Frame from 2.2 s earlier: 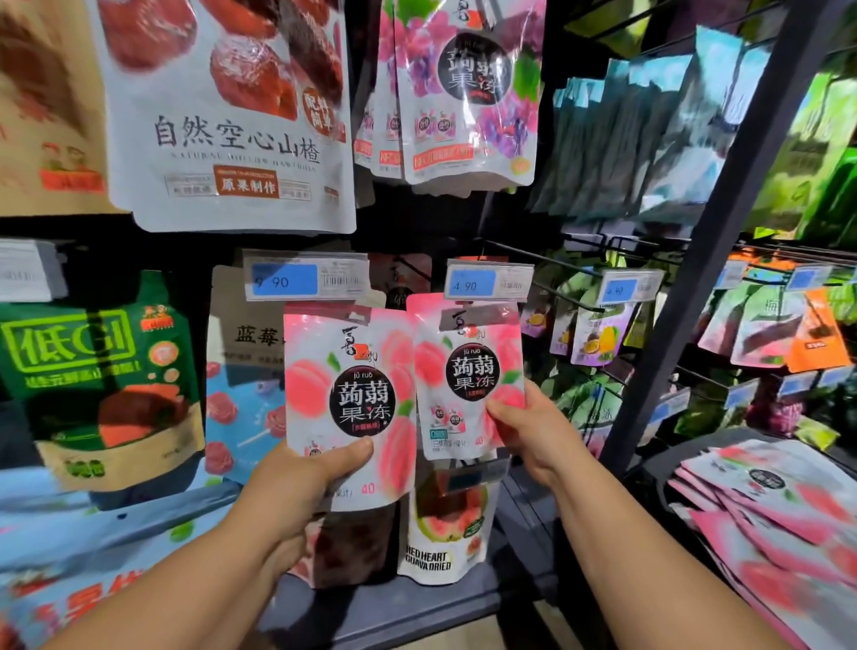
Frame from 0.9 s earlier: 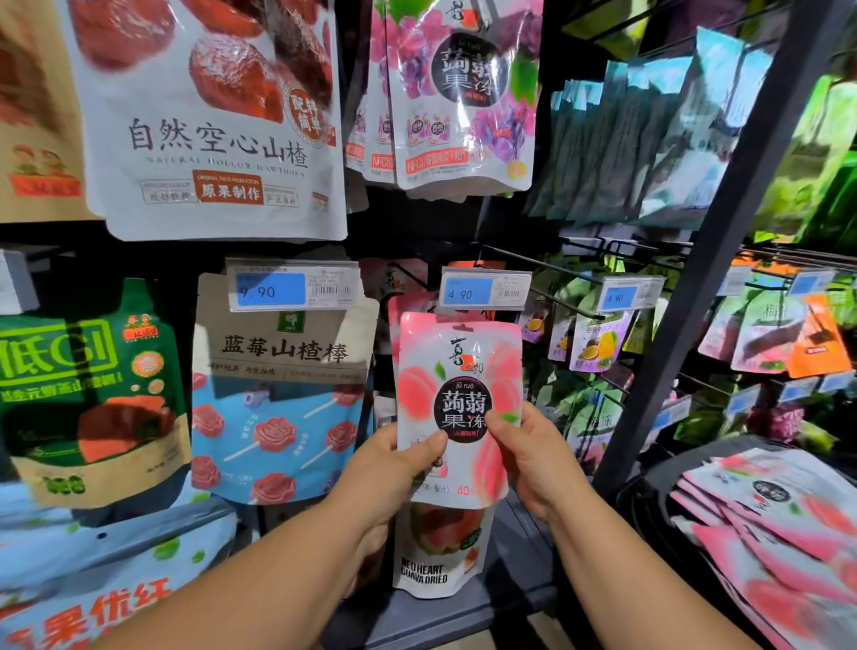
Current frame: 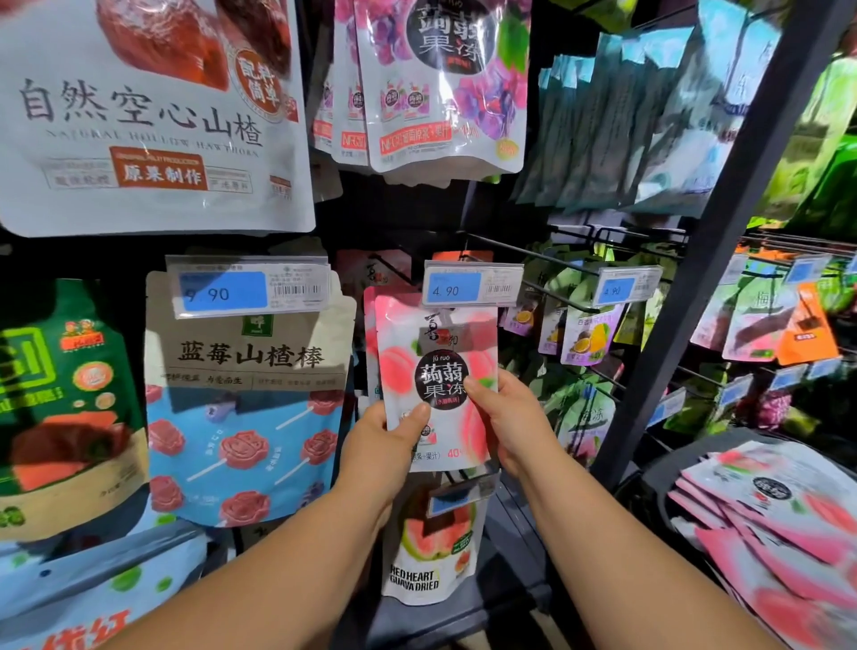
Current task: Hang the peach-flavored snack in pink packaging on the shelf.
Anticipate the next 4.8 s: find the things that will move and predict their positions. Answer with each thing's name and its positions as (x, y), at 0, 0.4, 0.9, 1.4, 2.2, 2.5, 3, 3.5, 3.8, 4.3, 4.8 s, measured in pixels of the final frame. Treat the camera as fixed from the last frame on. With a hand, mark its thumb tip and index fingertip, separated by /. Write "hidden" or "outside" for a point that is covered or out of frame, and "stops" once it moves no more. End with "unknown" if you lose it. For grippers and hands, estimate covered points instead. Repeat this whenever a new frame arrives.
pink peach jelly pouch: (783, 493) (783, 493) (783, 493) (783, 493) (780, 479) (757, 484) (709, 503) (652, 479) (645, 480) (642, 470) (609, 425)
pink peach jelly pouch: hidden hidden hidden hidden hidden hidden hidden (854, 517) (850, 520) outside (799, 468)
left hand: (422, 401)/(419, 404) (415, 414)/(374, 397) (537, 475)/(526, 469) (699, 573)/(696, 522) (695, 589)/(696, 528) (712, 543)/(664, 470) (718, 565)/(694, 507) (648, 523)/(646, 502) (646, 523)/(644, 501) (650, 509)/(649, 486) (629, 466)/(621, 441)
right hand: (463, 385)/(456, 376) (465, 385)/(472, 408) (647, 449)/(644, 456) (784, 552)/(773, 504) (839, 476)/(841, 503) outside (832, 392)/(824, 436) (787, 600)/(767, 540) (775, 583)/(768, 545) outside outside/(828, 392)

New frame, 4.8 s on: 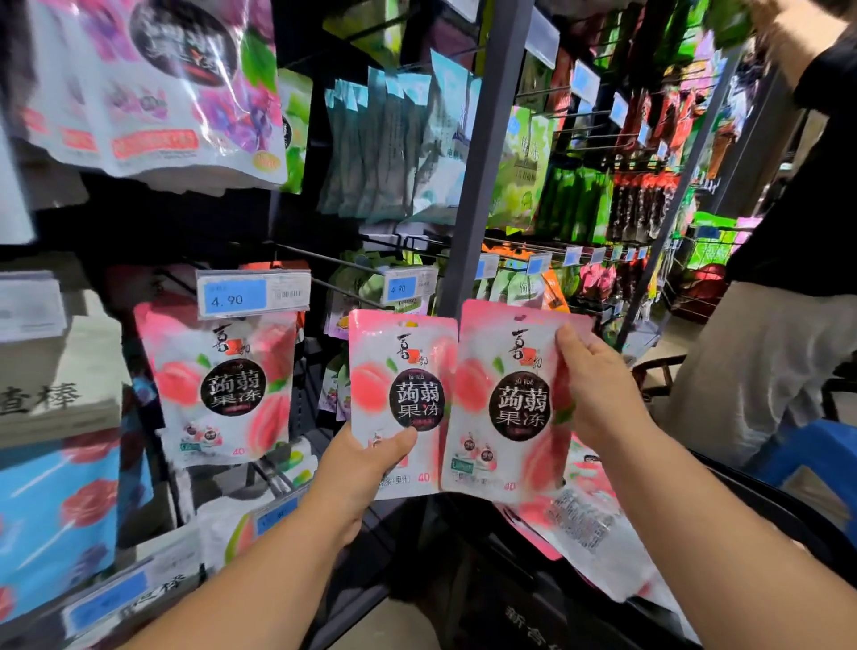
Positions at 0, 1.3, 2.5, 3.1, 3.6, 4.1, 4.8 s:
pink peach jelly pouch: (402, 402) (166, 432) (127, 455) (216, 439) (252, 413) (245, 403) (228, 390)
pink peach jelly pouch: (516, 402) (266, 436) (247, 387) (235, 324) hidden hidden hidden
left hand: (416, 433)/(409, 413) (235, 472)/(216, 461) (147, 475)/(125, 469) (231, 439)/(224, 445) (248, 429)/(252, 427) (231, 400)/(238, 407) (203, 411)/(173, 417)
right hand: (554, 331)/(530, 345) (299, 476)/(299, 432) (268, 406)/(294, 397) (255, 440)/(254, 428) (282, 422)/(285, 406) (275, 402)/(279, 392) (251, 401)/(261, 398)

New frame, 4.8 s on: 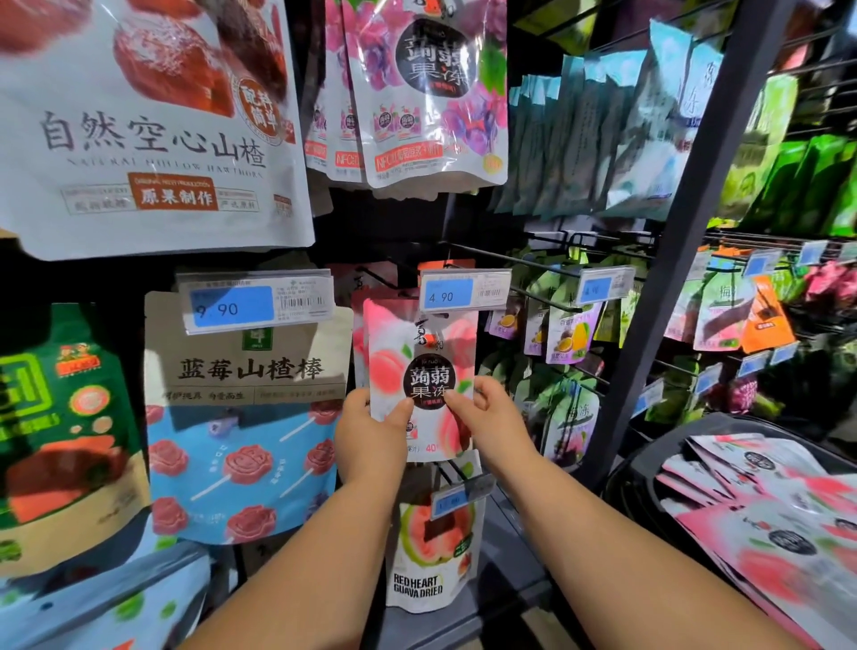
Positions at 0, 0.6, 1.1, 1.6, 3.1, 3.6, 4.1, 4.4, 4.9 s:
pink peach jelly pouch: (786, 550) (786, 550) (786, 550) (814, 574) (743, 537) (746, 472) (721, 498) (690, 498) (668, 487)
left hand: (406, 395)/(381, 397) (510, 444)/(493, 437) (729, 574)/(718, 546) (740, 571)/(729, 559) (718, 514)/(719, 501) (728, 519)/(633, 427) (751, 568)/(732, 541) (700, 543)/(700, 532) (677, 530)/(678, 524)
right hand: (443, 392)/(450, 390) (535, 424)/(545, 423) (821, 583)/(840, 571) outside/(809, 555) (771, 551)/(742, 518) (826, 496)/(804, 502) outside outside outside

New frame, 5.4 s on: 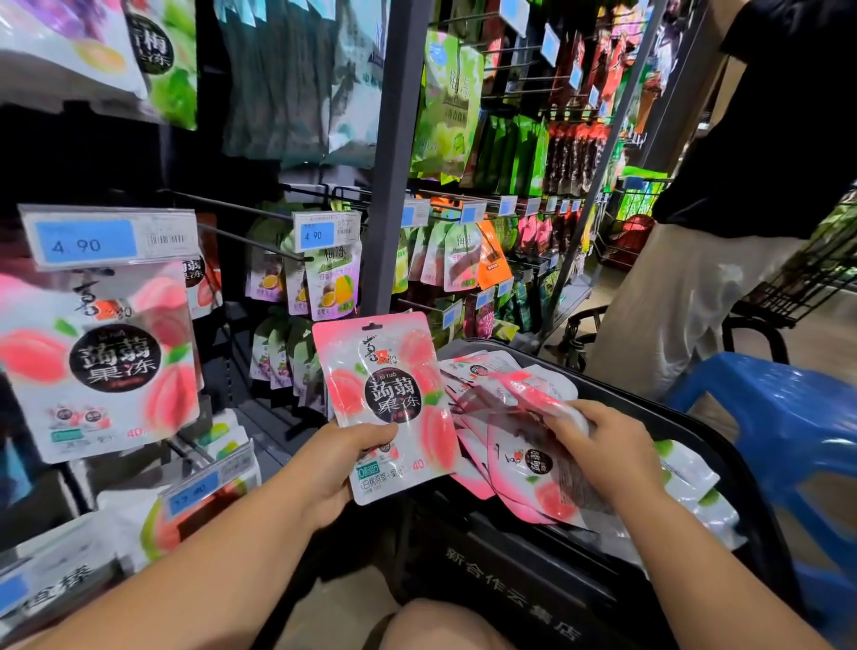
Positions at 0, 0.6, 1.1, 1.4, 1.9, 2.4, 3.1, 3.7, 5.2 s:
pink peach jelly pouch: (388, 405) (346, 379) (224, 352) (128, 405) outside outside outside (143, 400) (162, 374)
pink peach jelly pouch: (525, 398) (455, 359) (324, 361) (256, 380) (180, 380) (147, 371) (141, 361) hidden hidden
left hand: (394, 437)/(399, 432) (384, 382)/(380, 401) (302, 385)/(262, 377) (174, 430)/(170, 422) outside outside outside (127, 441)/(123, 410) (122, 388)/(113, 376)
right hand: (550, 410)/(553, 408) (492, 350)/(457, 362) (339, 409)/(327, 386) (276, 422)/(281, 395) (206, 427)/(210, 392) (174, 410)/(181, 379) (194, 366)/(216, 361) (160, 392)/(146, 398) (176, 337)/(188, 380)

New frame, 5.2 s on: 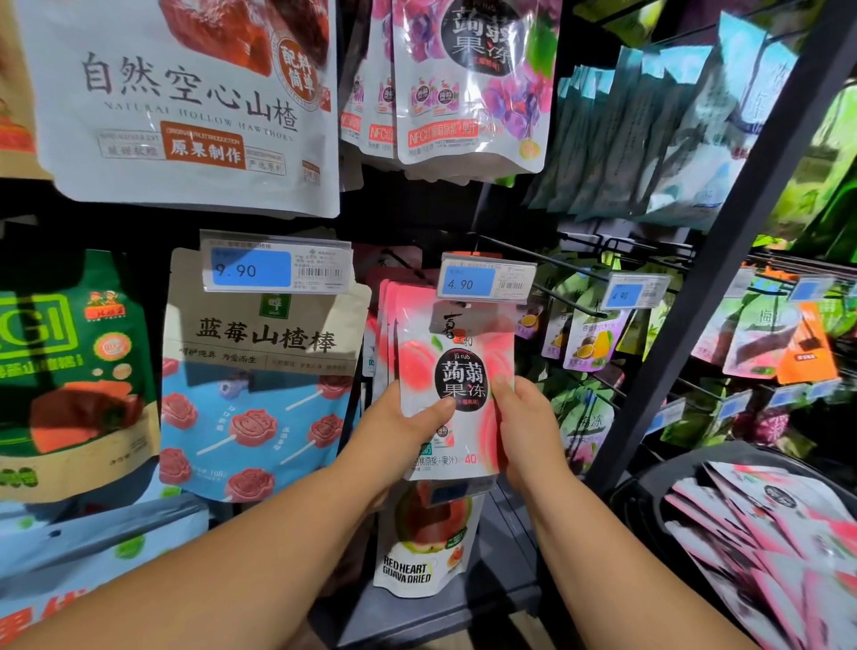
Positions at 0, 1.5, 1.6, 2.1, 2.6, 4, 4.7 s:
pink peach jelly pouch: (455, 386) (427, 370) stops
pink peach jelly pouch: hidden outside outside outside outside (836, 542) (747, 528)
left hand: (449, 395)/(440, 382) (518, 465)/(522, 448) (549, 476)/(550, 460) (771, 648)/(752, 611) outside/(786, 648) (799, 649)/(752, 557) (727, 586)/(719, 543)
right hand: (489, 364)/(478, 400) (553, 425)/(555, 437) (591, 448)/(599, 458) outside outside outside outside

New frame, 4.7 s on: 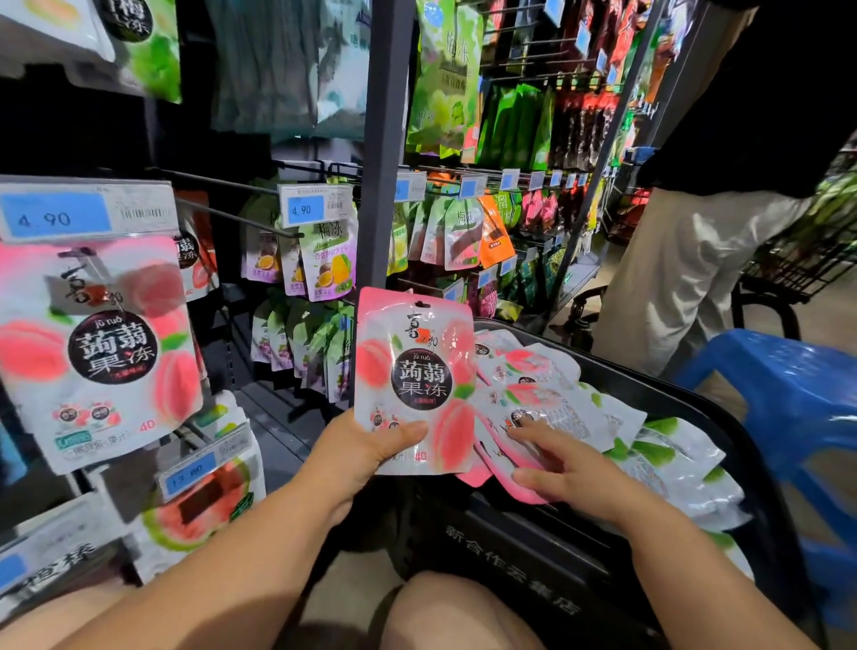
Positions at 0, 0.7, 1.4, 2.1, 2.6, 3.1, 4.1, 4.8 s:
pink peach jelly pouch: (416, 382) (406, 379) (403, 376) (345, 332) (94, 373) outside outside outside
pink peach jelly pouch: (538, 422) (527, 397) (529, 380) (499, 333) (302, 350) (172, 359) (129, 337) (101, 294)
left hand: (425, 432)/(419, 402) (420, 430)/(414, 403) (419, 428)/(407, 398) (370, 392)/(356, 364) (187, 453)/(167, 402) (4, 524)/outside outside (69, 508)/(51, 462)
right hand: (508, 483)/(500, 438) (546, 392)/(538, 409) (547, 352)/(548, 349) (491, 388)/(500, 387) (318, 393)/(322, 371) (209, 390)/(209, 365) (145, 368)/(161, 354) (146, 363)/(150, 388)

